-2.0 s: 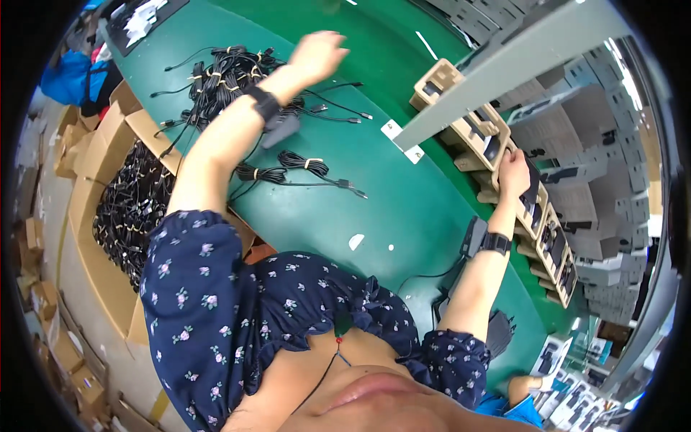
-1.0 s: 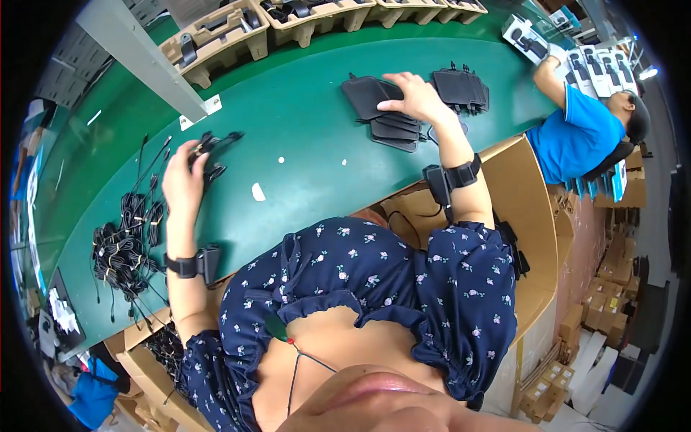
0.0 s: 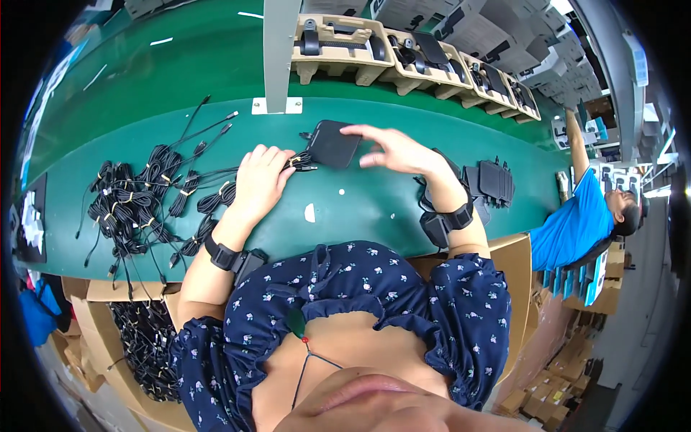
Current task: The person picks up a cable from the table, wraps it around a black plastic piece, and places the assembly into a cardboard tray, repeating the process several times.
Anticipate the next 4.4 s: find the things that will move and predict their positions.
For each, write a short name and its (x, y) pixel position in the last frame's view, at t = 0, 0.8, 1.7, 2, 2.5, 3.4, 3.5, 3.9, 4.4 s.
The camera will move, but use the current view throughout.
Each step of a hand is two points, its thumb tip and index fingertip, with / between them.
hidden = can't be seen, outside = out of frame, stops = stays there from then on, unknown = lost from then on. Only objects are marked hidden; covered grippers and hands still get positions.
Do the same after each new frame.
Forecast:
black square plastic plate: (333, 144) (374, 24) (196, 123) stops
coiled black cable: (294, 161) (303, 165) (309, 105) (272, 131) (296, 147) hidden hidden hidden hidden
small bunch of coiled black cables: (290, 163) (298, 168) (264, 194) (258, 205) stops
left hand: (292, 170)/(292, 156) (293, 175)/(293, 160) (284, 141)/(281, 130) (272, 132)/(290, 131) (287, 146)/(290, 140) (287, 146)/(284, 135) (287, 146)/(284, 136) (287, 145)/(288, 138) (289, 137)/(290, 135)
right hand: (365, 158)/(349, 129) (373, 12)/(387, 6) (325, 118)/(318, 105) (286, 145)/(284, 119) (314, 154)/(293, 127) (348, 15)/(359, 15) (340, 21)/(352, 18) (349, 11)/(359, 9) (360, 30)/(371, 27)

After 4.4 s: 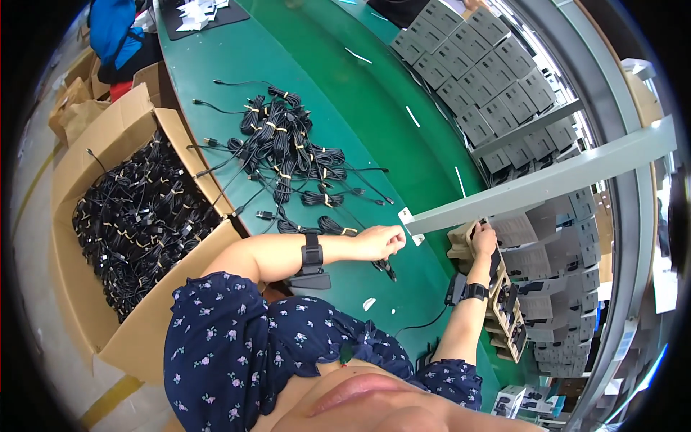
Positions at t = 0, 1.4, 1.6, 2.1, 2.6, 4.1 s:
right hand: (475, 223)/(481, 226) (404, 273)/(407, 267) (405, 273)/(407, 269) (409, 274)/(410, 269) (409, 274)/(410, 269) (366, 254)/(362, 249)

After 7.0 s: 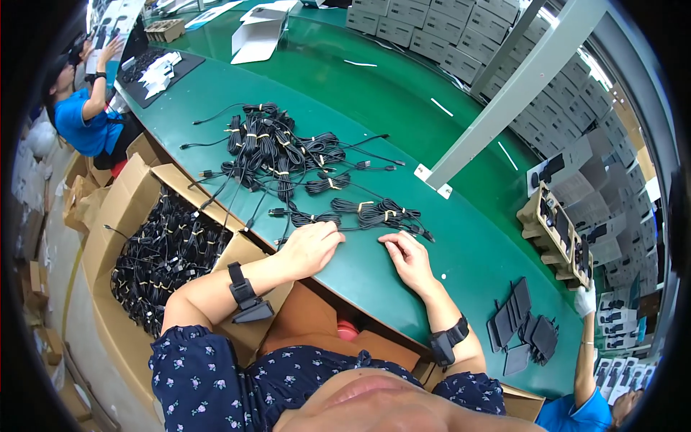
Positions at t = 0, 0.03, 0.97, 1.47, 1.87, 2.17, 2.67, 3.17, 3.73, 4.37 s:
left hand: (337, 245)/(341, 241) (336, 245)/(341, 241) (330, 245)/(340, 242) (332, 244)/(342, 241) (332, 245)/(341, 242) (333, 244)/(342, 241) (333, 245)/(343, 242) (333, 244)/(342, 241) (330, 241)/(340, 241) (320, 235)/(332, 234)

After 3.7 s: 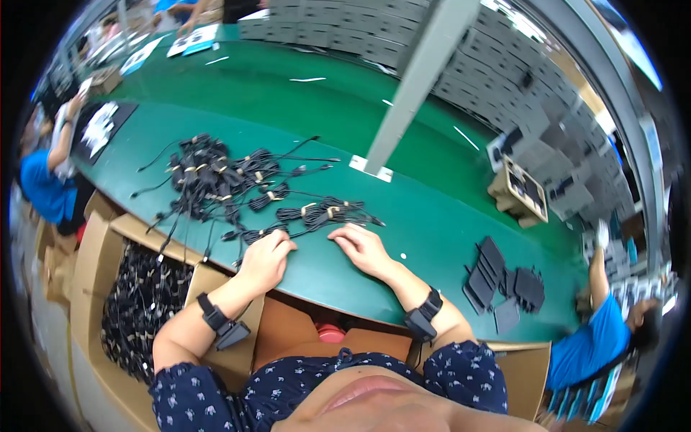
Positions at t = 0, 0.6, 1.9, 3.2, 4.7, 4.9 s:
left hand: (284, 252)/(293, 249) (274, 248)/(284, 244) (271, 243)/(280, 241) (265, 232)/(275, 229) (275, 252)/(287, 245) (284, 253)/(294, 247)
right hand: (340, 239)/(335, 236) (329, 239)/(326, 238) (326, 235)/(323, 233) (325, 224)/(322, 222) (334, 237)/(331, 235) (346, 236)/(341, 233)

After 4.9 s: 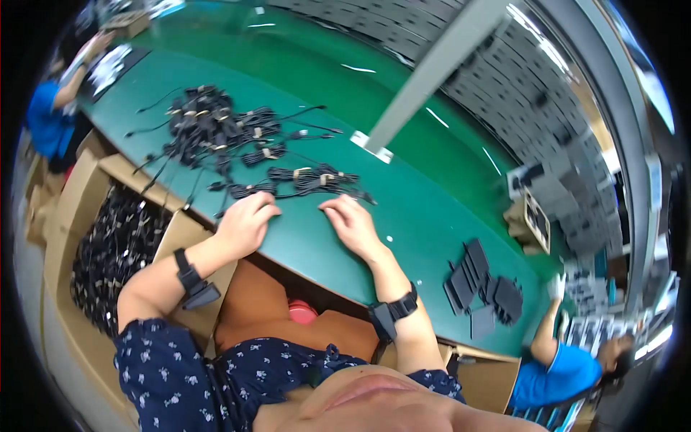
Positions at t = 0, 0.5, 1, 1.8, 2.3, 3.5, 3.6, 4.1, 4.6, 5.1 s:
left hand: (264, 218)/(276, 212) (270, 225)/(279, 216) (261, 224)/(272, 218) (250, 200)/(263, 198) (258, 201)/(273, 200) (263, 200)/(278, 200) (263, 200)/(278, 199) (255, 211)/(272, 205) (267, 228)/(275, 222) (279, 223)/(284, 216)
right hand: (330, 211)/(326, 207) (333, 211)/(328, 209) (327, 210)/(323, 208) (287, 320)/(284, 312) (309, 332)/(300, 328) (315, 333)/(311, 332) (310, 323)/(306, 322) (279, 315)/(286, 319) (302, 322)/(301, 324) (309, 296)/(298, 294)

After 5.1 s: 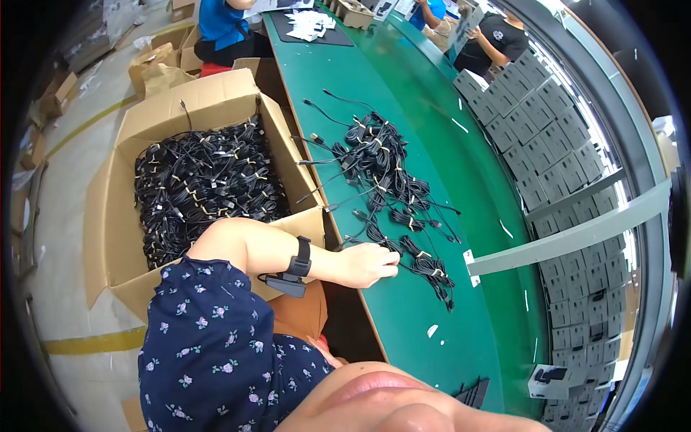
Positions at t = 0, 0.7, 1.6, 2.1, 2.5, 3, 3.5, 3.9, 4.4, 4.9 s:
right hand: (351, 340)/(340, 331) (325, 348)/(321, 344) (326, 366)/(329, 364) (321, 361)/(325, 360) (355, 340)/(351, 328) (309, 351)/(302, 334) (292, 343)/(282, 327) (295, 353)/(285, 337) (324, 335)/(317, 319) (295, 353)/(284, 341)

